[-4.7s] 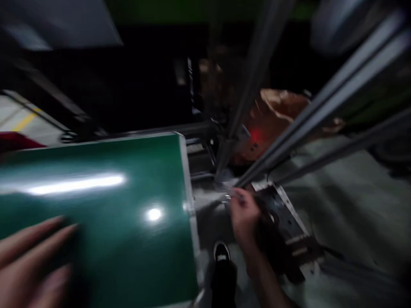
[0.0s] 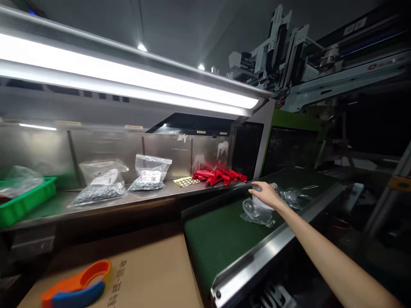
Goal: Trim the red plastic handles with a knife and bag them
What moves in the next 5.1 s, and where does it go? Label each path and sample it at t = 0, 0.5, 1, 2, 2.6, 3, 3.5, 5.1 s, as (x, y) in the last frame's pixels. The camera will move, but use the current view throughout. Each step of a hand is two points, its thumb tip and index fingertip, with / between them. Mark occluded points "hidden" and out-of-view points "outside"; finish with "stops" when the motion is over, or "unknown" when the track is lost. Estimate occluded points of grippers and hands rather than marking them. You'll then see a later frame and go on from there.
bunch of red plastic handles: (222, 175) (218, 177) (222, 177) (230, 176) (231, 176) (233, 181) (241, 187) (248, 205)
right hand: (250, 188)/(251, 184) (228, 171)/(230, 171) (229, 171)/(230, 170) (235, 168)/(232, 171) (236, 168)/(235, 171) (237, 174)/(237, 175) (247, 185)/(246, 184) (258, 204)/(251, 203)

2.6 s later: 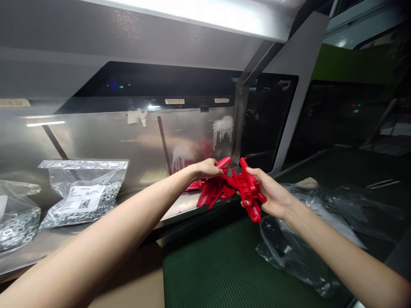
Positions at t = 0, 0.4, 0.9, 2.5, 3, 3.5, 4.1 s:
bunch of red plastic handles: (236, 187) (239, 196) (258, 222) (273, 257) hidden hidden (231, 181)
red plastic handle: hidden (233, 277) (233, 277) (233, 277) (235, 276) (219, 208) (207, 158)
red plastic handle: hidden hidden (191, 194) (198, 189) (240, 291) (222, 216) (210, 164)
left hand: (225, 174)/(221, 173) (234, 184)/(228, 181) (240, 214)/(237, 197) (195, 195)/(196, 189) (225, 285)/(232, 265) unknown
right hand: (246, 171)/(243, 178) (247, 184)/(248, 182) (269, 210)/(266, 203) (291, 244)/(277, 237) unknown

